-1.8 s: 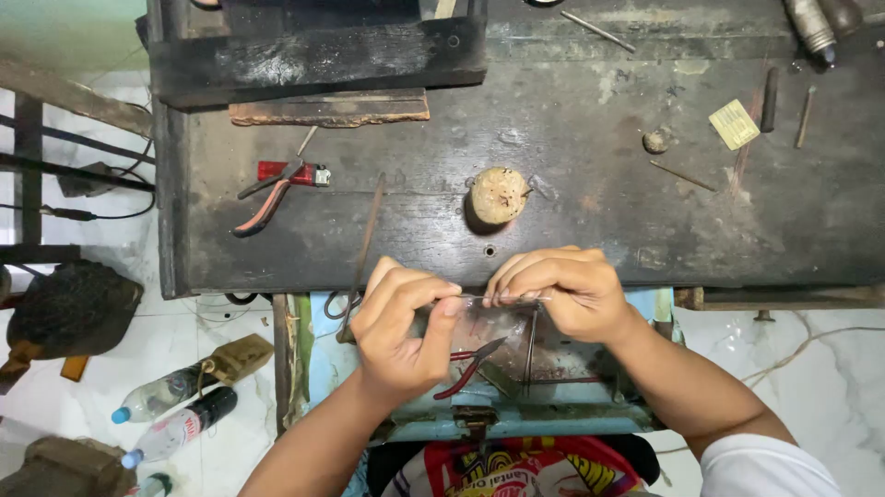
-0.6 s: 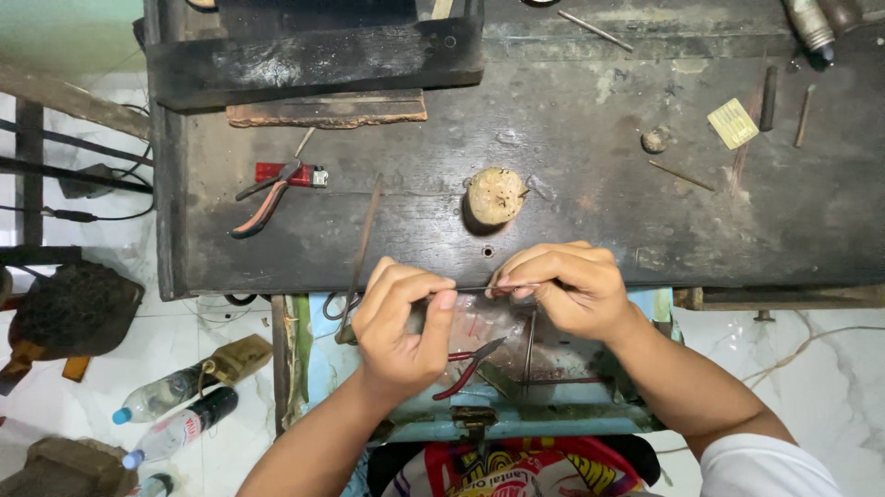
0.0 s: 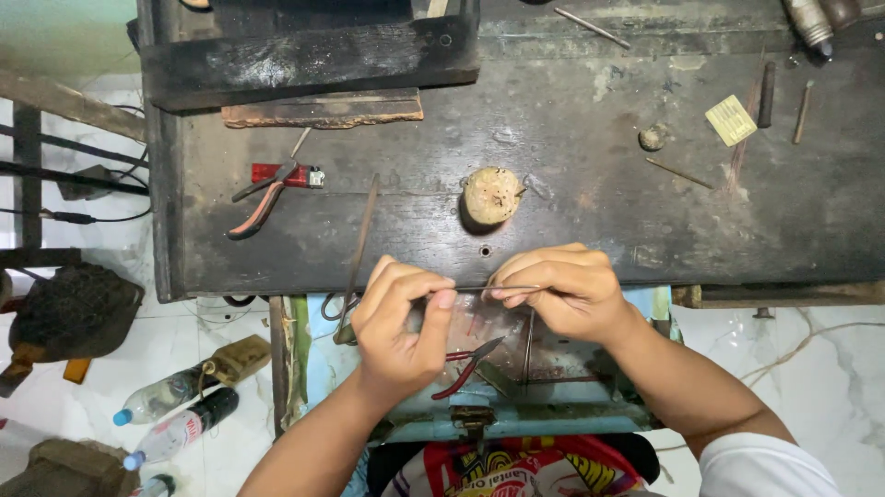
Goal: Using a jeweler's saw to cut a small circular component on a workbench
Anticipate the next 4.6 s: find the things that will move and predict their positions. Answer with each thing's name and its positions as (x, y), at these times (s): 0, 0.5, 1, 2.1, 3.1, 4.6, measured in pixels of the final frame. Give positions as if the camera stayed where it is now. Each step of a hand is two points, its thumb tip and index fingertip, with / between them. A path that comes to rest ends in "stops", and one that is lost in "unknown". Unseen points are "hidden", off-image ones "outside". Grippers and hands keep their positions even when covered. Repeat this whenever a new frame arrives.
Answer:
thin metal needle file: (473, 289) (481, 301) (483, 302) (472, 295) (442, 276) (433, 277)
left hand: (450, 287)/(453, 288) (471, 300)/(475, 297) (473, 300)/(477, 297) (457, 292)/(462, 290) (429, 276)/(433, 278) (420, 279)/(418, 279)

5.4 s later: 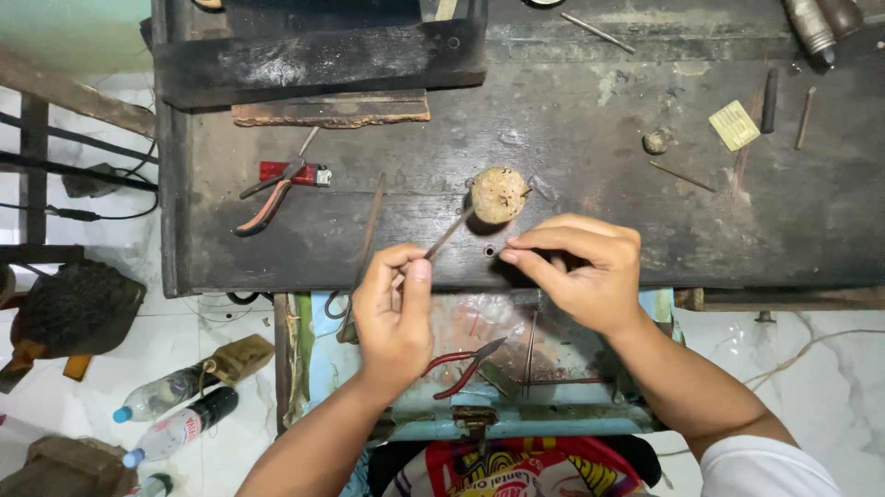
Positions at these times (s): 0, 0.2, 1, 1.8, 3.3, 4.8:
thin metal needle file: (434, 248) (466, 255) (490, 265) (486, 259) (488, 254) (491, 251)
small thin metal workpiece: (501, 253) (502, 236) (502, 226) stops
left hand: (416, 261)/(426, 254) (446, 271)/(464, 266) (481, 299)/(494, 283) (473, 290)/(483, 264) (472, 286)/(490, 254) (472, 285)/(491, 250)
right hand: (506, 246)/(510, 247) (509, 234)/(507, 232) (510, 228)/(514, 225) (516, 226)/(517, 226) (515, 217)/(511, 217) (514, 217)/(509, 218)

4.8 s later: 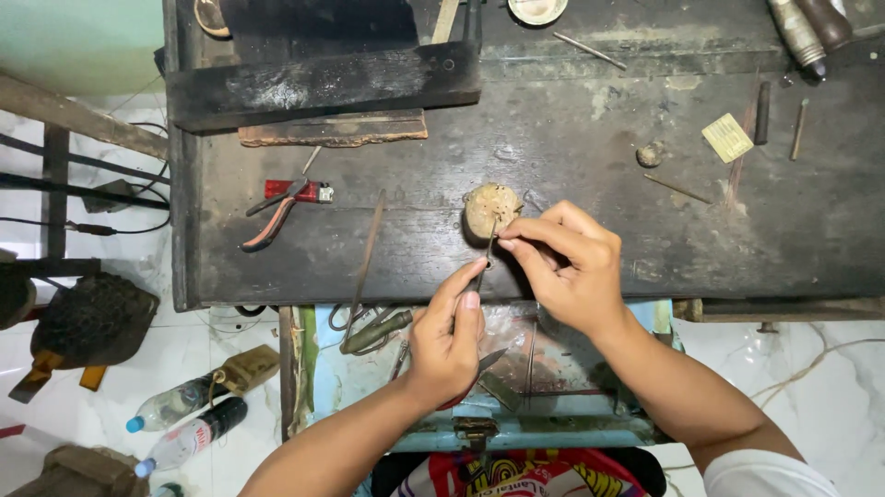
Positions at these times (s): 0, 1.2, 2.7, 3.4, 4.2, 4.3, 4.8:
thin metal needle file: (485, 265) (486, 259) (482, 274) (491, 253) (489, 259) (495, 241) (469, 287)
left hand: (467, 298)/(486, 265) (481, 306)/(484, 257) (481, 321)/(480, 269) (486, 304)/(488, 253) (485, 309)/(486, 255) (482, 297)/(493, 245) (465, 339)/(465, 287)

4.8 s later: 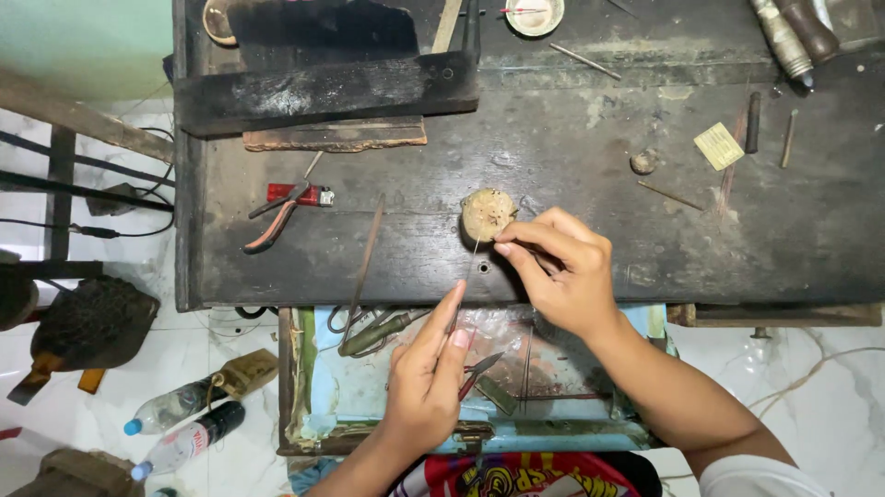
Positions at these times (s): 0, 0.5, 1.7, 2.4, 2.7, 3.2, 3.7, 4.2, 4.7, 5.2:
thin metal needle file: (465, 287) (475, 280) (471, 283) (475, 277) (466, 286) (457, 283) (409, 268) (402, 270) (466, 279) (474, 276)
left hand: (460, 338)/(461, 287) (471, 331)/(472, 281) (462, 336)/(467, 288) (466, 329)/(471, 278) (458, 336)/(460, 287) (452, 340)/(452, 289) (420, 325)/(399, 273) (416, 318)/(392, 270) (468, 314)/(462, 265) (468, 316)/(471, 272)

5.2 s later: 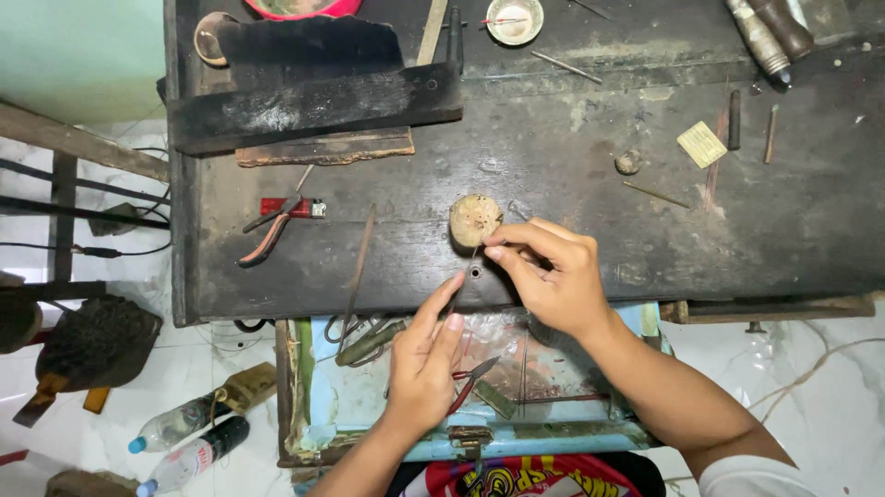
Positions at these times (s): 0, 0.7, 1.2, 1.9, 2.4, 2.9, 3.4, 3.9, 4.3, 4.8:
thin metal needle file: (463, 280) (469, 273) (463, 284) (464, 269) (454, 289) (465, 284) (471, 269) (450, 302) (470, 273) (471, 269)
left hand: (459, 320)/(461, 277) (463, 318)/(466, 274) (456, 330)/(459, 284) (459, 318)/(460, 272) (447, 342)/(446, 297) (462, 328)/(465, 284) (465, 313)/(467, 265) (445, 351)/(442, 307) (466, 319)/(463, 271) (467, 315)/(466, 269)

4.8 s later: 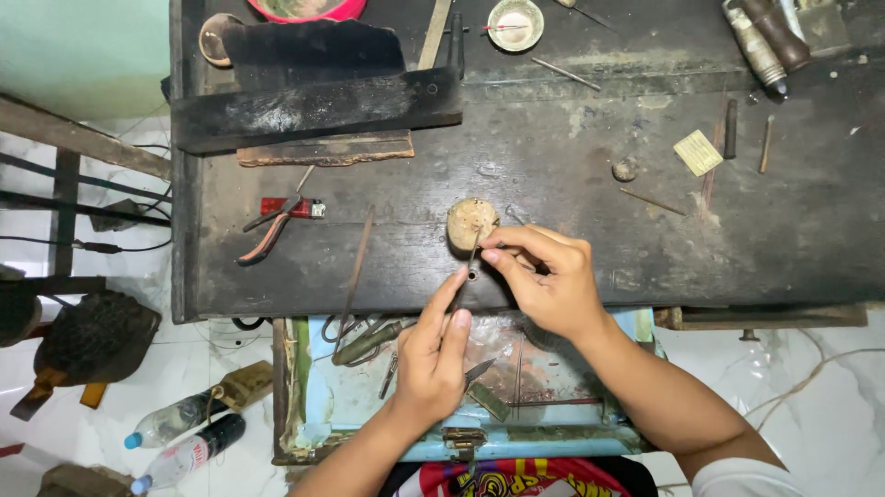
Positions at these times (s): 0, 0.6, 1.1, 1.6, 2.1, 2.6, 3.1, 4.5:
thin metal needle file: (467, 271) (469, 293) (440, 305) (462, 283) (451, 284) (394, 265) (374, 263) (375, 262)
small thin metal workpiece: (480, 248) (480, 249) (480, 247) (481, 248) (481, 249) (509, 218) (510, 214) (572, 181)
jeweler's saw: (378, 341) (378, 341) (378, 341) (378, 341) (378, 341) (378, 341) (378, 341) (432, 362)
left hand: (462, 316)/(463, 271) (463, 327)/(467, 284) (438, 353)/(428, 307) (454, 325)/(456, 281) (449, 325)/(445, 281) (381, 289)/(376, 269) (343, 302)/(318, 285) (377, 397)/(383, 381)
right hand: (489, 251)/(487, 245) (488, 250)/(487, 246) (487, 250)/(488, 246) (488, 250)/(489, 246) (489, 250)/(488, 246) (533, 220)/(528, 200) (525, 217)/(519, 212) (586, 191)/(586, 179)

